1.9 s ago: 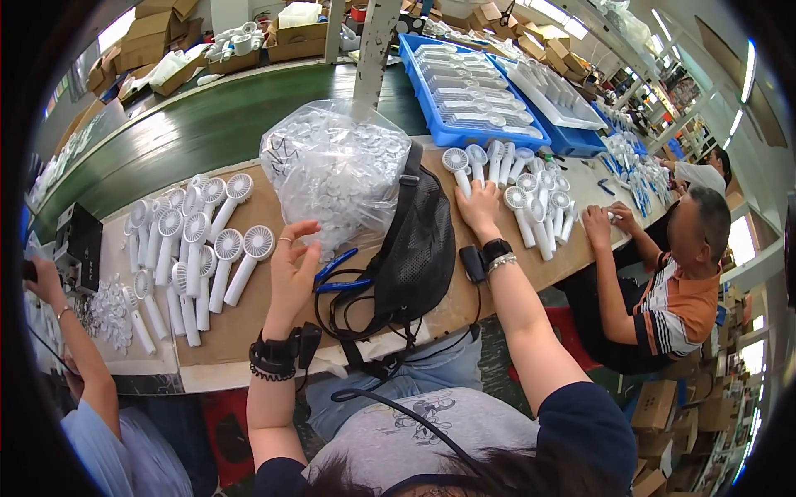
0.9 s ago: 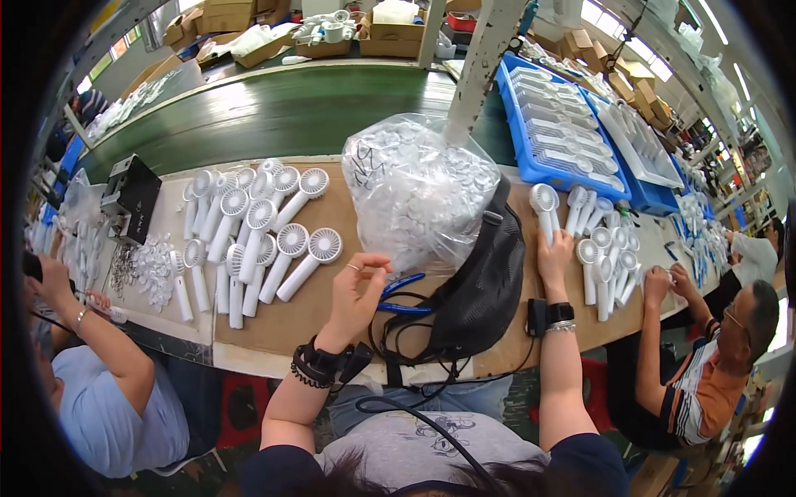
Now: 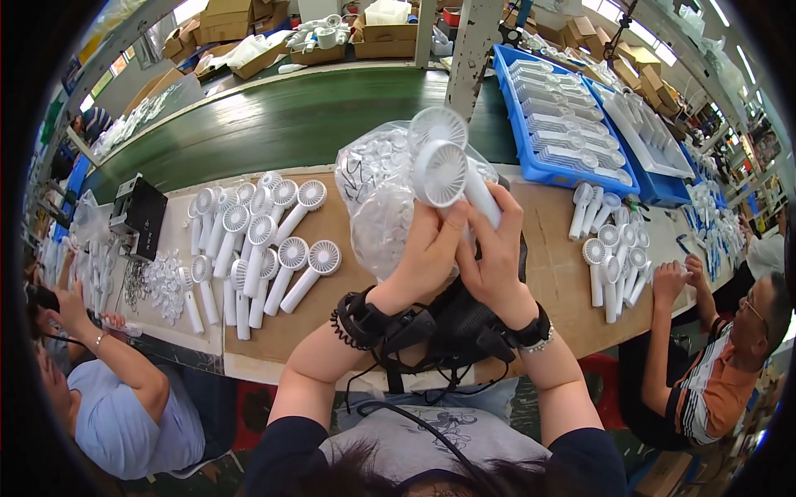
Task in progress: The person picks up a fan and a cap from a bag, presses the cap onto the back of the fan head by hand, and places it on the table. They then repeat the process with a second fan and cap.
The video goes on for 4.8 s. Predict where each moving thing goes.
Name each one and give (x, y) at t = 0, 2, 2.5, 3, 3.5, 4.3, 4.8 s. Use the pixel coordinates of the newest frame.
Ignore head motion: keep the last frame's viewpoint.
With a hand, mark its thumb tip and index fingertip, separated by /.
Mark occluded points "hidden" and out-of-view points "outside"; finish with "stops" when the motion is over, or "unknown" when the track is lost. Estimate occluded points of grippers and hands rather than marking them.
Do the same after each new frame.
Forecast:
white handheld fan: (440, 195) (415, 165) (404, 151) (407, 151) (409, 153) (415, 159) (413, 163)
white handheld fan: (460, 159) hidden (482, 153) (475, 159) (482, 157) (480, 161) (480, 165)
left hand: (465, 207)/(457, 171) (417, 179)/(435, 161) (408, 170)/(422, 150) (411, 169)/(421, 151) (416, 172)/(428, 153) stops

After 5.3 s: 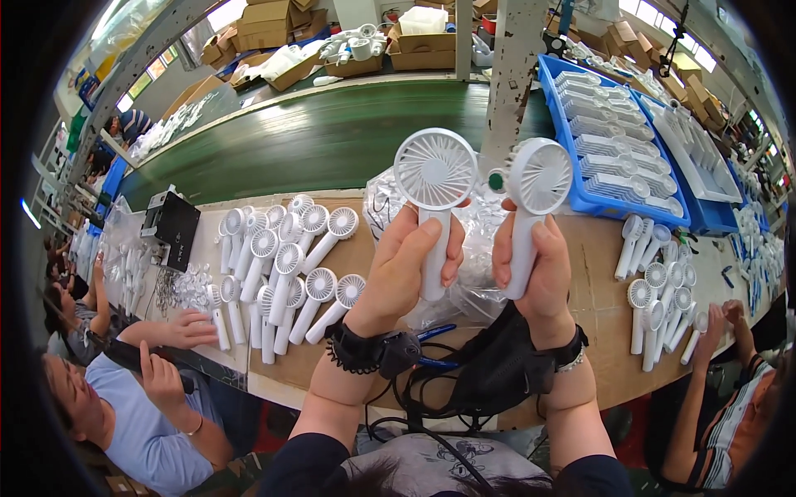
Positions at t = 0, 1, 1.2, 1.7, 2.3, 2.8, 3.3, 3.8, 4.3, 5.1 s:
white handheld fan: (435, 204) (399, 193) (399, 194) (416, 192) (407, 188) (380, 186) (379, 184) (386, 186) (372, 186) (431, 194)
white handheld fan: (532, 207) (540, 205) (540, 206) (534, 204) (525, 202) (504, 205) (501, 204) (496, 205) (484, 199) (506, 207)
small round white cap with green circuit board: hidden (436, 188) (436, 190) (447, 189) (435, 185) (412, 180) (411, 179) (417, 179) hidden hidden
left hand: (435, 218)/(459, 200) (379, 198)/(433, 186) (379, 197)/(434, 185) (405, 199)/(448, 189) (385, 202)/(415, 189) (381, 197)/(401, 175) (380, 194)/(400, 172) (384, 194)/(409, 178) (376, 198)/(400, 181) (433, 211)/(456, 189)
right hand: (542, 218)/(505, 202) (558, 210)/(513, 202) (557, 211)/(512, 203) (549, 208)/(503, 201) (519, 210)/(485, 204) (503, 215)/(481, 205) (503, 214)/(478, 213) (498, 214)/(472, 208) (489, 209)/(466, 206) (516, 219)/(478, 203)

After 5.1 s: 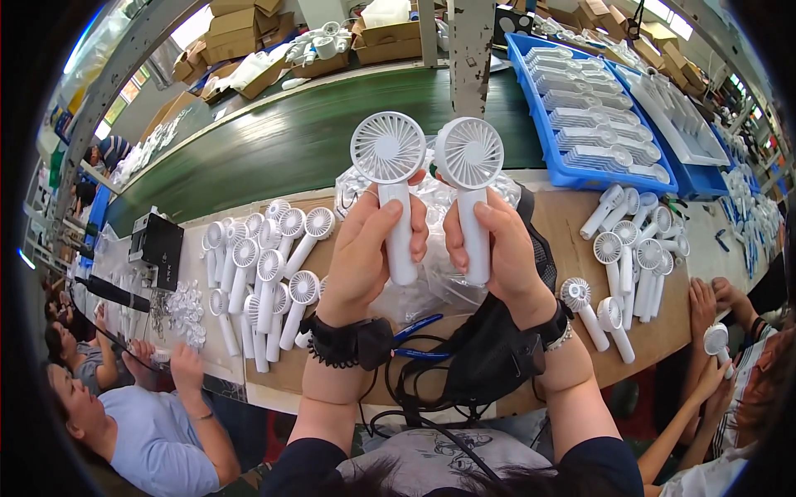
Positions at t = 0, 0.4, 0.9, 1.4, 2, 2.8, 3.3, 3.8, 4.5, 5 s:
white handheld fan: (393, 183) (390, 183) (385, 182) (389, 184) (411, 215) (434, 223) stops
white handheld fan: (471, 188) (475, 189) (478, 186) (467, 178) (467, 215) (441, 183) stops
small round white cap with green circuit board: hidden hidden hidden hidden (451, 214) (495, 220) (480, 247) (460, 275) (463, 268) (460, 263)
right hand: (485, 198)/(445, 187) (486, 203)/(447, 183) (491, 197)/(451, 175) (467, 196)/(454, 172) (463, 212)/(462, 172) (489, 233)/(488, 206) (478, 253)/(479, 231) (466, 280)/(463, 274) (466, 276)/(463, 271) (465, 270)/(460, 266)

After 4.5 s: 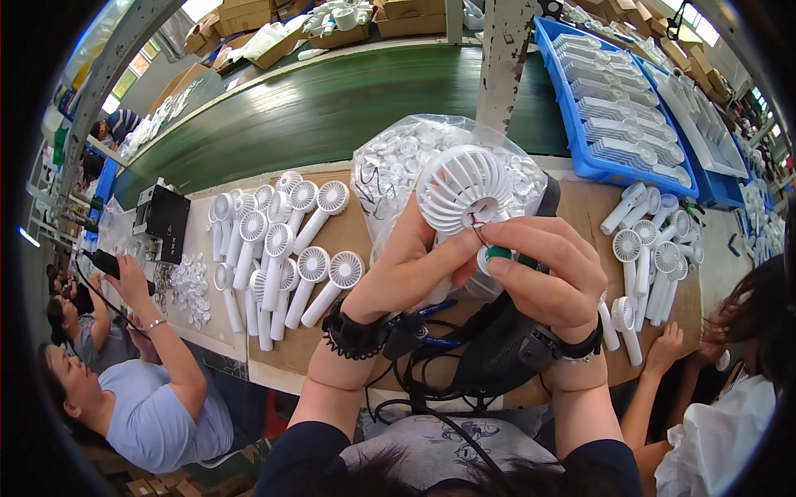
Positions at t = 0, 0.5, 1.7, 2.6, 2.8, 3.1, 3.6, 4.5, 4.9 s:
white handheld fan: (460, 205) (457, 206) (479, 224) (481, 221) (481, 223) (475, 232) stops
small round white cap with green circuit board: (495, 258) (492, 253) (504, 240) (503, 235) (505, 237) (500, 253) (502, 258) (493, 254) (491, 255)
left hand: (477, 233)/(465, 166) (467, 241)/(444, 163) (498, 264)/(490, 192) (497, 251)/(491, 192) (499, 251)/(492, 193) (490, 265)/(476, 195) (491, 274)/(478, 198) stops
right hand: (495, 267)/(496, 262) (495, 260)/(494, 256) (519, 247)/(529, 238) (510, 240)/(526, 226) (511, 241)/(528, 229) (503, 257)/(521, 245) (508, 256)/(523, 182) (510, 253)/(508, 177) (505, 260)/(510, 187)

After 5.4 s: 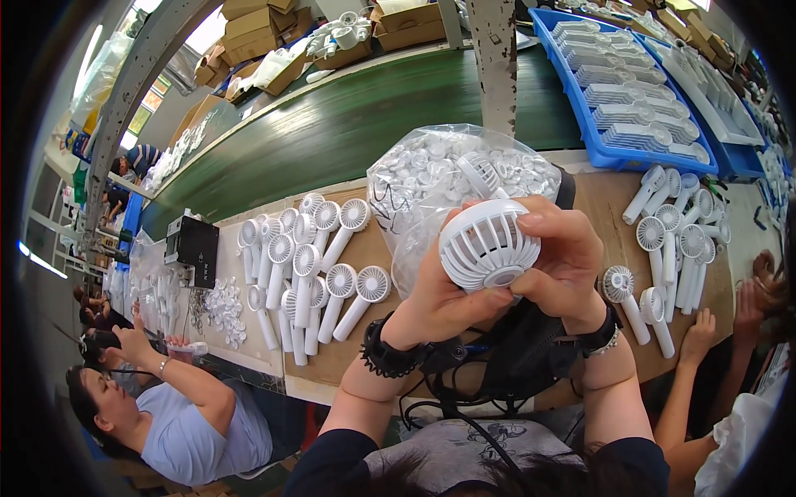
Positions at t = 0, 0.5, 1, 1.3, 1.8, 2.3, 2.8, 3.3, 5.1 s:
white handheld fan: (488, 248) (487, 251) (484, 248) (486, 245) (484, 248) (479, 253) (479, 252) (480, 248) (467, 227)
small round white cap with green circuit board: (502, 277) (501, 280) (504, 272) (506, 266) (504, 270) (502, 279) (496, 280) (480, 266) (484, 233)
left hand: (499, 300)/(477, 204) (503, 304)/(488, 212) (505, 294)/(487, 217) (509, 285)/(486, 210) (510, 293)/(484, 216) (504, 302)/(474, 221) (496, 307)/(457, 211) (457, 281)/(472, 214) (456, 221)/(478, 198)
right hand: (511, 290)/(516, 221) (509, 302)/(527, 262) (512, 281)/(532, 261) (515, 271)/(530, 256) (508, 274)/(525, 262) (507, 287)/(529, 259) (502, 281)/(510, 210) (491, 278)/(515, 210) (503, 240)/(508, 222)

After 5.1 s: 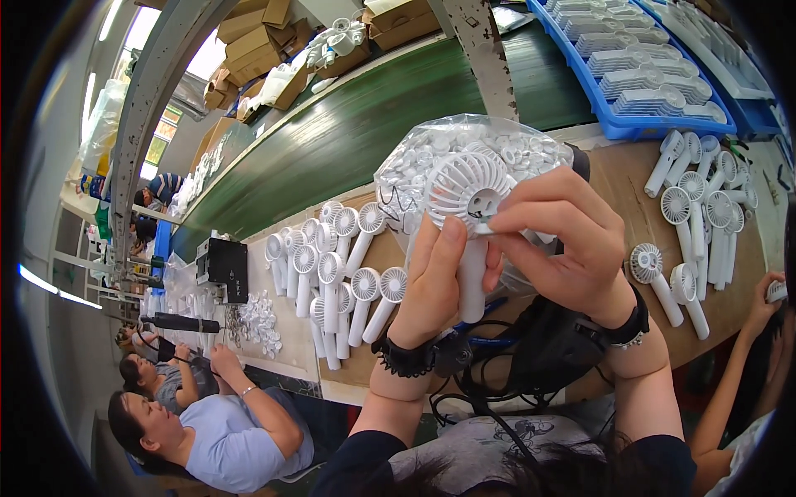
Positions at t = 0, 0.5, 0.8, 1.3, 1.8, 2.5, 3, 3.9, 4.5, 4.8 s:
white handheld fan: (469, 224) (457, 236) (454, 233) (457, 227) (469, 233) (477, 230) (479, 234) (480, 245) (486, 238) (483, 237)
small round white cap with green circuit board: (483, 229) (498, 293) (495, 298) (499, 277) (497, 255) (496, 243) (496, 251) (493, 274) (500, 262) (497, 259)
left hand: (454, 219)/(480, 192) (493, 272)/(455, 198) (488, 262)/(455, 197) (490, 262)/(455, 194) (495, 277)/(462, 194) (500, 261)/(473, 192) (499, 266)/(486, 203) (497, 303)/(466, 208) (498, 273)/(483, 201) (500, 270)/(490, 205)
right hand: (506, 234)/(504, 216) (516, 306)/(515, 307) (517, 309)/(515, 313) (515, 287)/(519, 285) (518, 262)/(516, 249) (512, 246)/(521, 229) (512, 250)/(518, 235) (517, 272)/(521, 258) (520, 259)/(524, 249) (521, 248)/(523, 229)

